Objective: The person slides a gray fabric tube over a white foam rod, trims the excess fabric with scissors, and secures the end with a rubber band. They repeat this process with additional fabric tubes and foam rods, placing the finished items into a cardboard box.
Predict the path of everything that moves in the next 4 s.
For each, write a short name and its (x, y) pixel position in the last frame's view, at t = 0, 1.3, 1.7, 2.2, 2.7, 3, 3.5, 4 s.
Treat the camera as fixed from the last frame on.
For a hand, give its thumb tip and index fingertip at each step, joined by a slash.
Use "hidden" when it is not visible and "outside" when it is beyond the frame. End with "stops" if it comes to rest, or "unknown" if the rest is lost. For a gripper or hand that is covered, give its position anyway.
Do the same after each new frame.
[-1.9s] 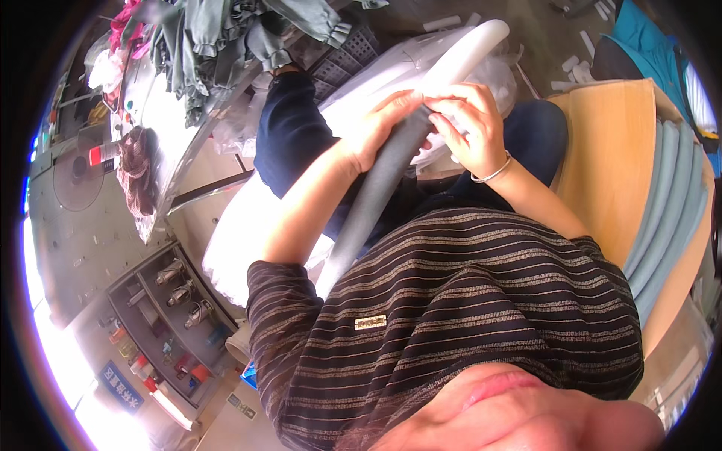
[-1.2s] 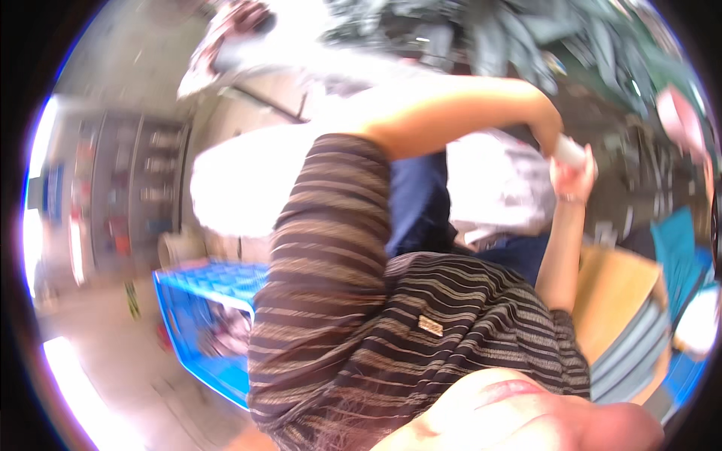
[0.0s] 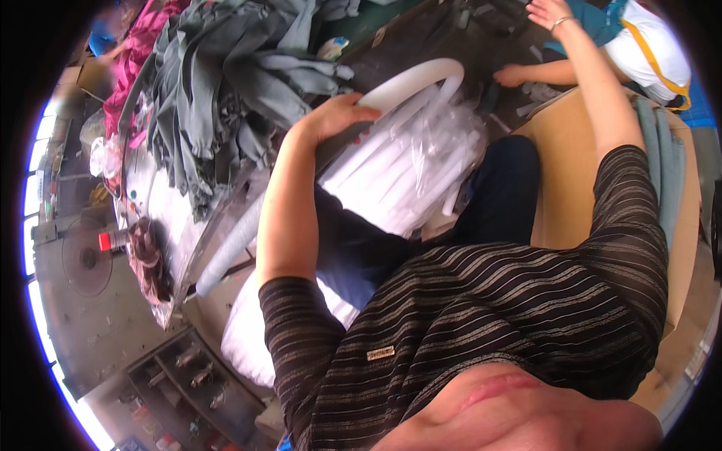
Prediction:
gray fabric tube with foam core: (265, 203) (254, 200) (251, 206) (258, 213) (251, 223) (251, 222) (252, 223) (247, 231)
white foam rod: (417, 77) (430, 68) (406, 65) (409, 88) (382, 85) (446, 44) (376, 83) (402, 85)
red-handled scissors: hidden outside outside (357, 57) (345, 67) (360, 60) (395, 46) (408, 161)
left hand: (384, 113)/(377, 111) (377, 125)/(370, 123) (375, 127)/(367, 128) (380, 127)/(371, 108) (374, 98)/(369, 70) (381, 97)/(375, 70) (366, 101)/(363, 96) (356, 113)/(351, 117)
right hand: outside outside outside (349, 34)/(333, 37) (329, 39)/(318, 35) (335, 46)/(340, 34) (387, 53)/(380, 39) (400, 173)/(403, 172)

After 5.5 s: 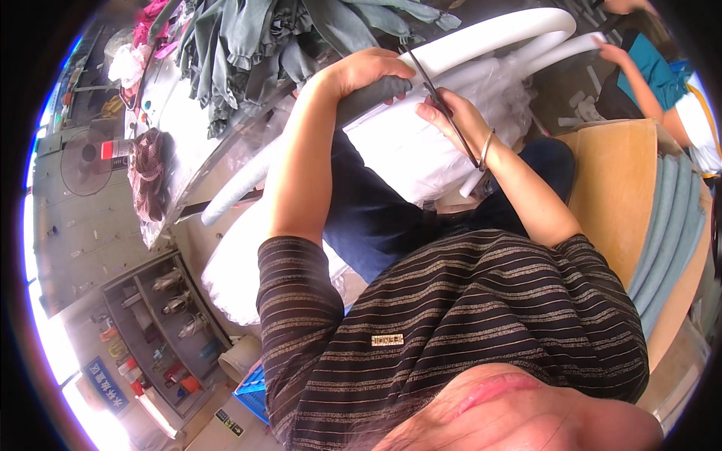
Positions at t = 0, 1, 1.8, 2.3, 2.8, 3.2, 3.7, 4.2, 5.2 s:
gray fabric tube with foam core: (266, 160) (264, 157) (263, 129) (280, 142) (408, 113) (477, 106) (435, 123) (421, 111) (387, 146)
white foam rod: (508, 29) (551, 46) stops
red-handled scissors: (442, 107) (533, 21) outside outside stops
left hand: (414, 71)/(412, 80) (407, 91)/(400, 73) (402, 93)/(396, 64) (407, 90)/(402, 55) (476, 159)/(464, 153) (489, 162)/(481, 162) (456, 149)/(451, 151) (454, 144)/(444, 137) (403, 188)/(397, 188)
right hand: (416, 109)/(432, 115) (523, 27)/(531, 25) outside (400, 76)/(401, 50) (490, 148)/(508, 134) (505, 165)/(519, 160) (476, 143)/(472, 131) (463, 141)/(465, 122) (411, 188)/(406, 162)

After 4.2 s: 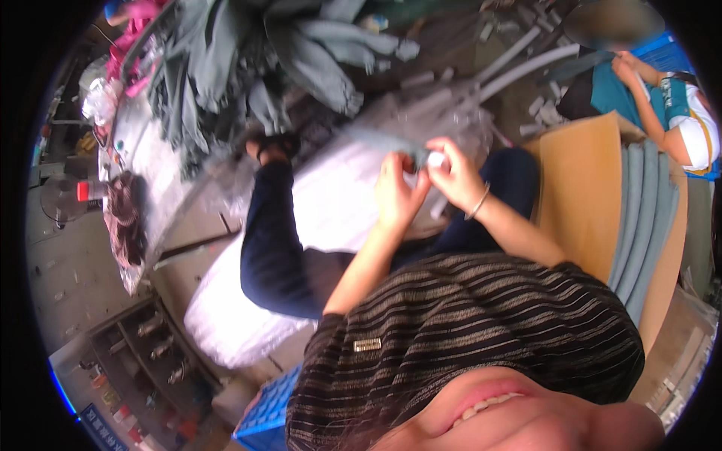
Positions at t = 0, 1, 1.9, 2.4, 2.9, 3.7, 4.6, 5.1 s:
gray fabric tube with foam core: (386, 141) (355, 178) (366, 184) (363, 182) (372, 167) (417, 145) (414, 131) (412, 133)
left hand: (420, 170)/(410, 164) (375, 218)/(369, 219) (397, 227)/(393, 229) (399, 224)/(393, 228) (423, 187)/(418, 173) (436, 155)/(416, 133) (435, 133)/(411, 121) (443, 142)/(424, 114)
right hand: (428, 166)/(429, 147) (383, 218)/(375, 192) (400, 219)/(391, 206) (398, 210)/(392, 201) (430, 187)/(437, 184) (441, 136)/(439, 121) (418, 113)/(422, 109) (416, 101)/(405, 86)

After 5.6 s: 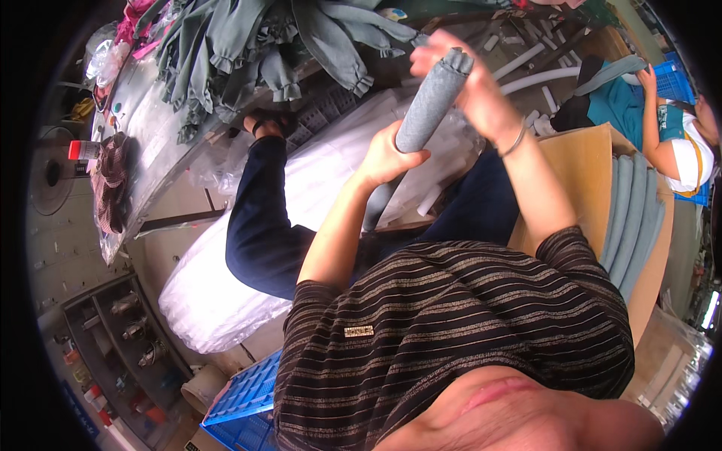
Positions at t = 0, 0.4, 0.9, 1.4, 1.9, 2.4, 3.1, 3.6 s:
gray fabric tube with foam core: (413, 133) (405, 115) (383, 118) (552, 137) (643, 260) hidden hidden hidden
left hand: (425, 157)/(416, 138) (424, 120)/(401, 97) (203, 146)/(209, 152) (336, 114)/(341, 116) (329, 141)/(330, 142) (331, 81)/(327, 44) (358, 58)/(355, 18) (351, 54)/(348, 14)
right hand: (475, 59)/(440, 39) (410, 85)/(443, 29) (428, 108)/(423, 98) (484, 125)/(482, 114) (631, 188)/(654, 178) (465, 124)/(466, 114) (452, 11)/outside (452, 114)/(458, 98)

